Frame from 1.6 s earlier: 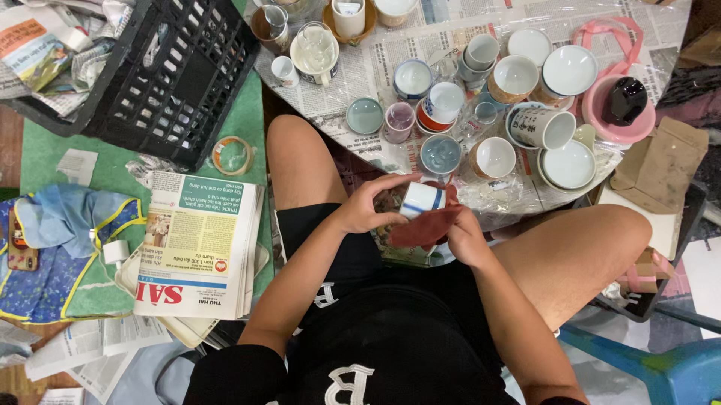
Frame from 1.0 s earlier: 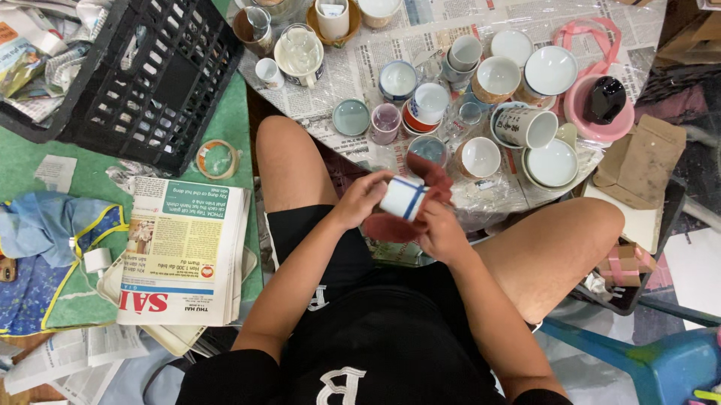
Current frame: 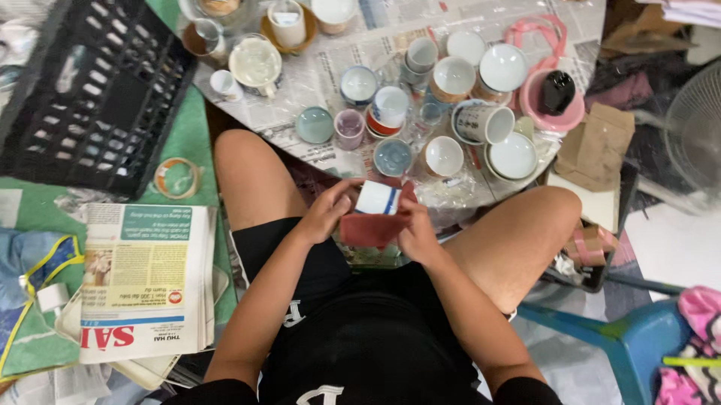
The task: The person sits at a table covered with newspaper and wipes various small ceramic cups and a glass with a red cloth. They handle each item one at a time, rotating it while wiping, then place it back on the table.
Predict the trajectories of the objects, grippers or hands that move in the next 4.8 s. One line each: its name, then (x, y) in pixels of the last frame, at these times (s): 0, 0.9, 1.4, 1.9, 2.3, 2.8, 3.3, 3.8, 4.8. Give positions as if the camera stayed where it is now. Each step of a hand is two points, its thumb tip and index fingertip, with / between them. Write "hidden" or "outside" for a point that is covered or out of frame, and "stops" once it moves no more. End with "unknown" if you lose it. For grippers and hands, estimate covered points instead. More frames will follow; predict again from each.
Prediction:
white cup with blue stripes: (377, 199) (378, 209) (378, 211) (387, 206) (372, 210) (375, 203) (367, 218) (377, 214) (354, 195)
red cloth: (374, 227) (377, 240) (388, 233) (392, 234) (384, 231) (397, 218) (378, 238) (391, 237) (374, 209)
left hand: (356, 198)/(369, 180) (358, 222)/(372, 190) (363, 221)/(374, 190) (370, 225)/(376, 185) (357, 213)/(367, 192) (372, 228)/(369, 185) (371, 229)/(379, 206) (380, 234)/(378, 195) (354, 210)/(363, 178)
right hand: (394, 219)/(383, 210) (398, 219)/(382, 213) (394, 223)/(385, 215) (403, 218)/(390, 213) (390, 224)/(381, 215) (410, 203)/(401, 198) (376, 246)/(381, 207) (402, 228)/(393, 197) (388, 233)/(387, 193)

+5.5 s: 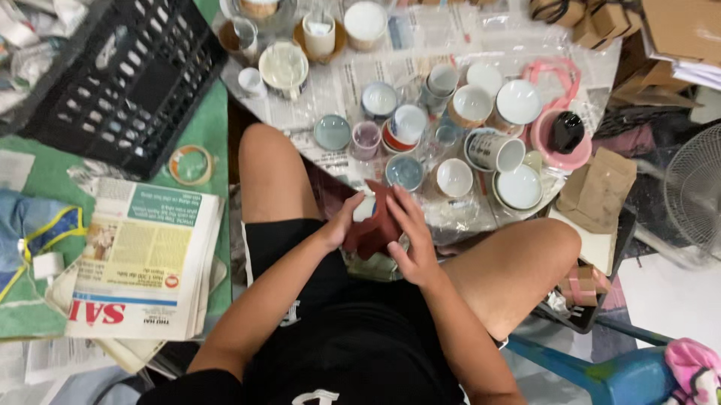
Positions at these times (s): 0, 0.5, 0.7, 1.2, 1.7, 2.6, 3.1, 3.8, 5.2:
white cup with blue stripes: (365, 209) (370, 215) (376, 216) (385, 215) (393, 216) (393, 212) (391, 207) (396, 219) hidden
red cloth: (375, 225) (378, 234) (383, 234) (388, 237) (404, 233) (403, 231) (398, 227) (409, 235) (385, 219)
left hand: (362, 194)/(388, 205) (365, 200)/(394, 210) (372, 209)/(394, 219) (382, 223)/(400, 210) (392, 236)/(394, 194) (388, 236)/(398, 203) (386, 213)/(389, 205) (396, 239)/(391, 204) (376, 209)/(388, 217)
right hand: (388, 244)/(390, 201) (389, 231)/(397, 192) (395, 224)/(398, 194) (410, 217)/(400, 200) (418, 210)/(412, 193) (417, 206)/(411, 190) (408, 219)/(418, 194) (418, 212)/(417, 193) (370, 269)/(368, 237)

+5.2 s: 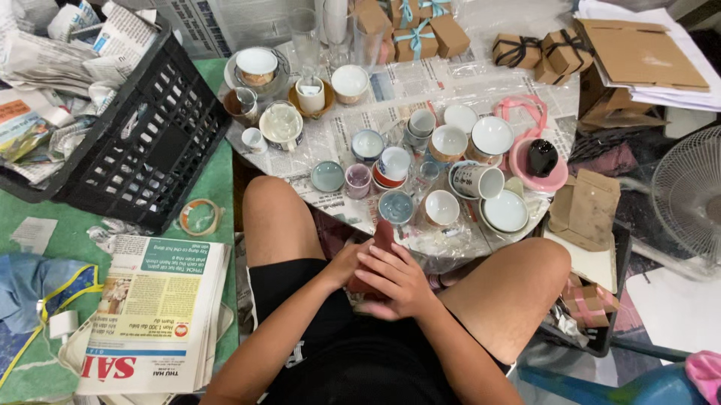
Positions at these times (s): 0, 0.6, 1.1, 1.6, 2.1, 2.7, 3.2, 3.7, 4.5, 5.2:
white cup with blue stripes: hidden hidden (383, 250) (392, 247) (392, 241) (393, 237) (390, 247) (392, 253) hidden hidden
red cloth: (377, 253) (384, 249) (388, 257) (400, 260) (408, 242) (402, 245) (398, 251) (402, 261) (376, 264) (384, 263)
left hand: (370, 244)/(383, 252) (369, 242)/(381, 230) (385, 257)/(384, 235) (388, 265)/(389, 234) (379, 241)/(383, 229) (380, 241)/(383, 239) (381, 249)/(389, 250) (384, 275)/(386, 237) (378, 256)/(388, 258) (384, 263)/(385, 251)
right hand: (366, 303)/(362, 271) (389, 276)/(394, 230) (398, 257)/(399, 231) (413, 241)/(403, 236) (395, 259)/(418, 211) (398, 251)/(409, 213) (403, 255)/(402, 225) (414, 255)/(408, 231) (376, 277)/(381, 242) (398, 255)/(394, 238)

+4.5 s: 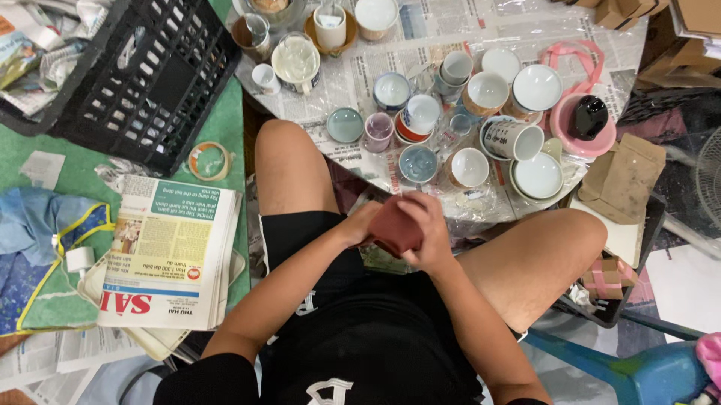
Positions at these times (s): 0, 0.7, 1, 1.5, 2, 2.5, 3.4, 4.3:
white cup with blue stripes: hidden hidden (408, 218) (414, 214) (405, 212) (400, 202) (370, 48) (376, 52)
red cloth: (394, 226) (403, 226) (413, 228) (421, 224) (419, 218) (428, 218) (416, 210) (411, 206)
left hand: (394, 217)/(404, 219) (401, 226)/(403, 212) (407, 233)/(400, 197) (403, 235)/(406, 198) (408, 231)/(405, 198) (402, 230)/(400, 184) (378, 71)/(367, 24) (381, 75)/(371, 35)
right hand: (393, 240)/(402, 203) (418, 218)/(415, 200) (426, 212)/(421, 199) (440, 206)/(424, 196) (405, 221)/(427, 183) (447, 216)/(444, 218) (457, 196)/(437, 190) (450, 204)/(430, 218)

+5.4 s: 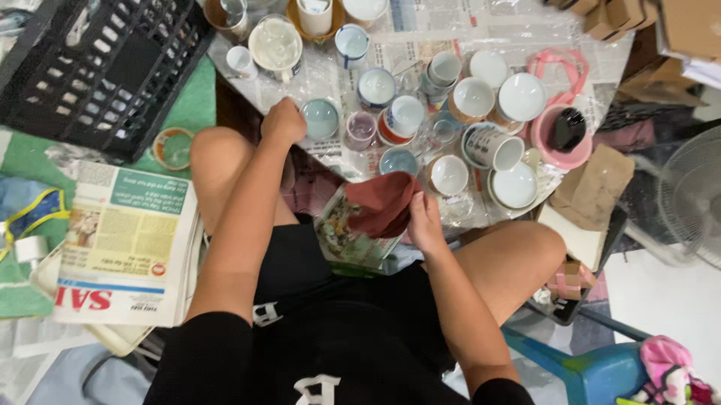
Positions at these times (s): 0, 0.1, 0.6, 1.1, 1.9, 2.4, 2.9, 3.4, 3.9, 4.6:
red cloth: (381, 204) (384, 204) (394, 194) (379, 203) (333, 214) (334, 208) (348, 207) (362, 206) (355, 199) (355, 199)
small grey-green saucer: (319, 118) (316, 117) (357, 151) (323, 183) hidden hidden hidden hidden hidden hidden
left hand: (301, 113)/(294, 110) (298, 112)/(290, 109) (333, 143)/(333, 140) (312, 176)/(329, 177) (359, 220)/(359, 196) (353, 221)/(364, 208) (329, 200)/(326, 180) (345, 190)/(348, 190) (346, 196)/(337, 199) (335, 188)/(338, 183)
right hand: (418, 193)/(398, 187) (420, 192)/(399, 187) (430, 176)/(414, 165) (411, 178)/(391, 173) (351, 261)/(335, 232) (359, 231)/(342, 218) (372, 228)/(355, 227) (383, 219)/(381, 225) (358, 221)/(373, 211) (378, 225)/(383, 190)

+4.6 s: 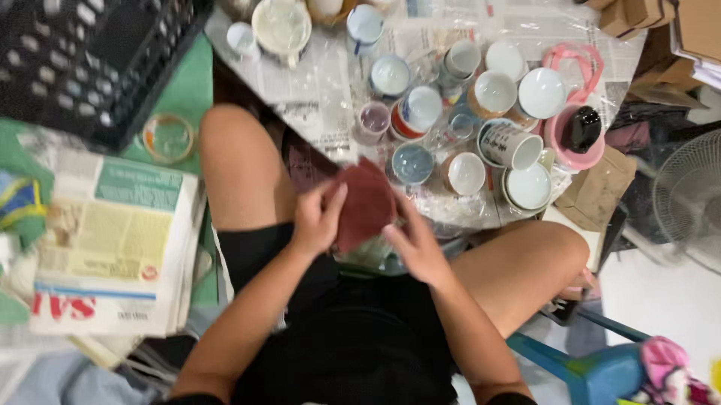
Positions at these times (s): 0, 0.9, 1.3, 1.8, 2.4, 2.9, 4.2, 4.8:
red cloth: (363, 204) (382, 216) (361, 200) (372, 204) (373, 210) (377, 214) (387, 208) (387, 209)
left hand: (342, 193)/(344, 187) (377, 215)/(369, 199) (341, 178)/(345, 175) (358, 204)/(355, 196) (369, 215)/(376, 210) (380, 231)/(379, 210) (368, 205)/(371, 204) (375, 214)/(364, 207)
right hand: (387, 231)/(392, 195) (387, 216)/(393, 198) (371, 229)/(395, 188) (384, 210)/(389, 191) (393, 214)/(396, 204) (393, 213)/(400, 204) (395, 212)/(411, 197) (404, 212)/(410, 202)

